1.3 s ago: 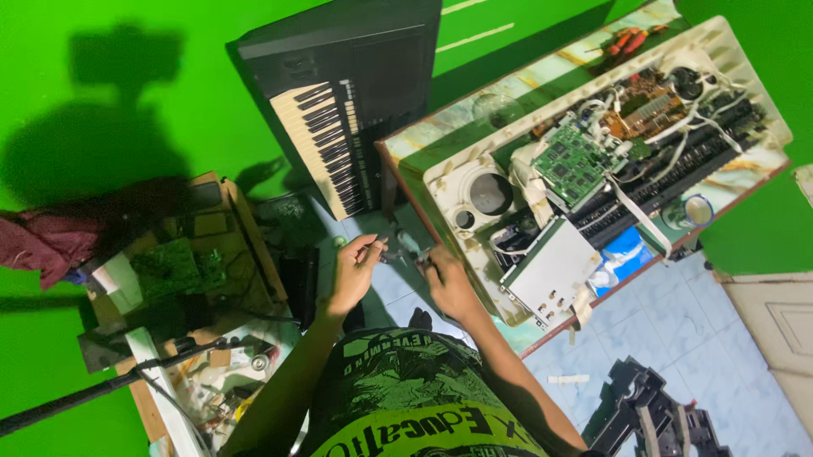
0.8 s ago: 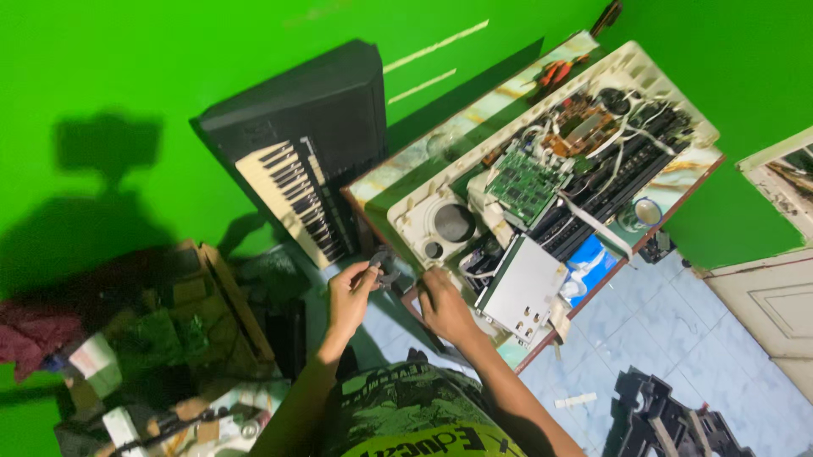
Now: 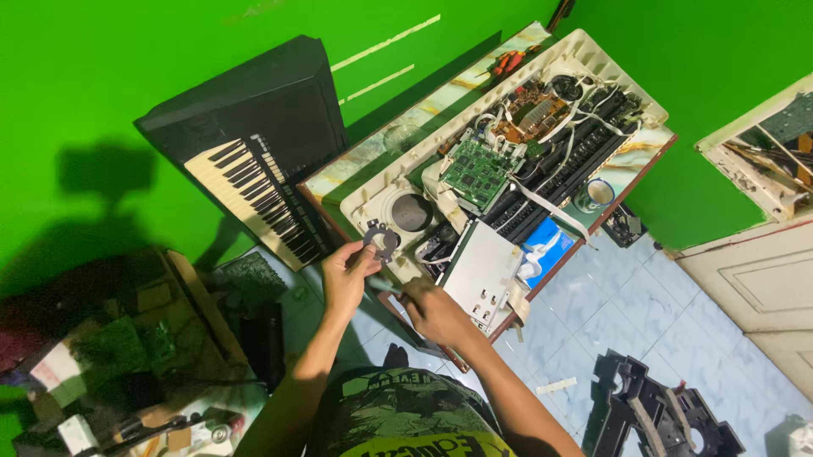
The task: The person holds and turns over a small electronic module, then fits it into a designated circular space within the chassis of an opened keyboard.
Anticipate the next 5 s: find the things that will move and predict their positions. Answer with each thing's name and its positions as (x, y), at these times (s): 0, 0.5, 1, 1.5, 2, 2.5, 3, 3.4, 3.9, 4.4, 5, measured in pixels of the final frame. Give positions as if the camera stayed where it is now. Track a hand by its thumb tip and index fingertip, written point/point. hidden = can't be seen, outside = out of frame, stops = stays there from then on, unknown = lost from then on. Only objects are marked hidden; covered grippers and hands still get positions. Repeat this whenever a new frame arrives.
small round black speaker module: (381, 241) (377, 249) (348, 264) (345, 256) (342, 259) (331, 258) (332, 264) (331, 263) (328, 256) stops
small teal-handled brush: (389, 291) (390, 301) (366, 283) (343, 296) (354, 280) (359, 269) (339, 246) (348, 245) (332, 265) (342, 264) (345, 268)
left hand: (371, 247)/(371, 243) (365, 257)/(367, 252) (344, 270)/(345, 265) (334, 261)/(334, 256) (332, 263)/(333, 261) (320, 261)/(322, 258) (328, 269)/(332, 268) (323, 266)/(326, 268) (320, 263)/(323, 265) stops
right hand: (411, 305)/(403, 293) (409, 311)/(403, 303) (388, 302)/(383, 295) (362, 311)/(361, 302) (373, 290)/(375, 285) (376, 276)/(377, 273) (339, 263)/(345, 262) (357, 253)/(361, 259) (342, 273)/(349, 273) (356, 265)/(361, 271) (360, 272)/(364, 282)

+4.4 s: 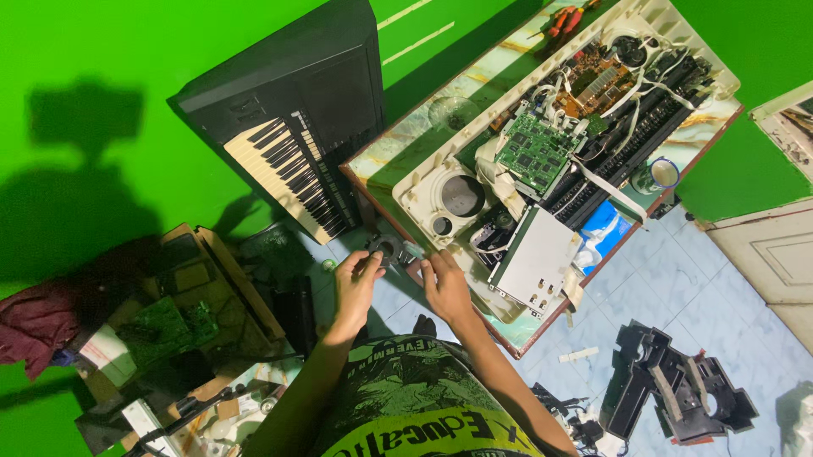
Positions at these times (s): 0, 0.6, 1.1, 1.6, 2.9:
right hand: (424, 261)/(427, 267) (425, 267)/(428, 277) (413, 281)/(414, 281) (418, 271)/(416, 276) (433, 268)/(429, 272)

